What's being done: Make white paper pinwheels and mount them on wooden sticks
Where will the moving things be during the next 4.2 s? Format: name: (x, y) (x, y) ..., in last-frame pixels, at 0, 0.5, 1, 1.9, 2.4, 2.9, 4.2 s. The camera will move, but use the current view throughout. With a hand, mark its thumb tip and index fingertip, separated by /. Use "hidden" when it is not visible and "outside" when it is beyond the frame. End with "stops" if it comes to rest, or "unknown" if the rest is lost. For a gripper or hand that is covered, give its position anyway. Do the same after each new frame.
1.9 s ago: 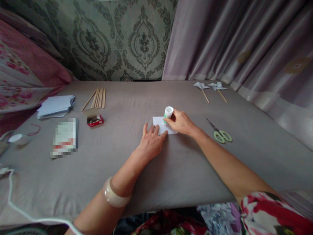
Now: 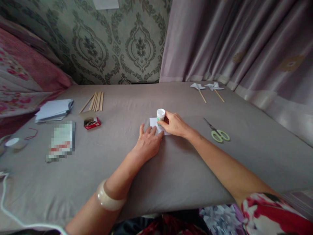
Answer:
green and white glue stick: (160, 117) (159, 116) (169, 110) (164, 113) (163, 115) (161, 115) (157, 105)
left hand: (160, 139)/(163, 134) (160, 139)/(164, 133) (161, 138)/(164, 134) (159, 138)/(163, 135) (159, 138)/(163, 134) (159, 138)/(163, 134) (155, 115)/(151, 108)
right hand: (159, 122)/(160, 120) (158, 122)/(159, 119) (164, 114)/(166, 113) (160, 120)/(161, 118) (160, 122)/(160, 118) (159, 121)/(159, 118) (160, 101)/(157, 107)

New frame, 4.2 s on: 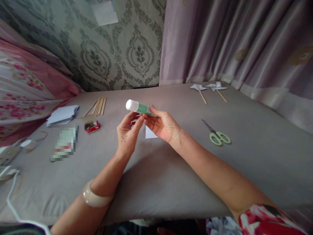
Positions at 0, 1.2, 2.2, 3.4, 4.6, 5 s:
green and white glue stick: (140, 108) (92, 116) (100, 118) stops
left hand: (143, 118)/(141, 111) (101, 117)/(99, 118) (108, 122)/(101, 122) (152, 138)/(154, 139) (147, 135)/(152, 134) (151, 136)/(152, 135)
right hand: (150, 104)/(148, 109) (151, 116)/(152, 119) (161, 137)/(162, 128) (167, 130)/(165, 127) (158, 135)/(158, 138) (158, 135)/(158, 138)

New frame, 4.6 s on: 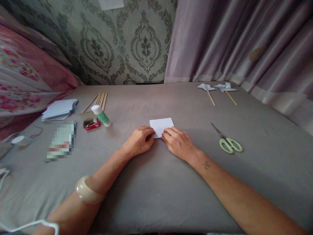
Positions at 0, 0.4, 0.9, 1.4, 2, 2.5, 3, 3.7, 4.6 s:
left hand: (152, 137)/(157, 136) (156, 138)/(157, 137) (158, 140)/(158, 142) (157, 137)/(158, 140) (159, 143)/(157, 145) (158, 141)/(159, 142) (157, 139)/(160, 139) (156, 139)/(160, 140) (158, 136)/(159, 139)
right hand: (164, 138)/(163, 140) (165, 138)/(164, 141) (163, 141)/(164, 145) (164, 137)/(164, 141) (164, 136)/(164, 140) (164, 137)/(164, 140) (164, 136)/(164, 140) (164, 136)/(164, 140) (168, 131)/(168, 135)

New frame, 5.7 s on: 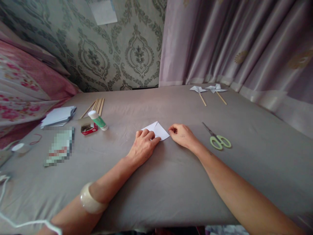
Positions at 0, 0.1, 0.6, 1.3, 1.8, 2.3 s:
left hand: (158, 142)/(160, 140) (157, 142)/(159, 141) (147, 138)/(152, 137) (147, 140)/(151, 140) (152, 142)/(154, 141) (152, 143)/(154, 142)
right hand: (171, 132)/(168, 132) (171, 132)/(168, 131) (168, 134)/(161, 129) (161, 141)/(161, 144) (157, 144)/(158, 148) (158, 139)/(156, 141)

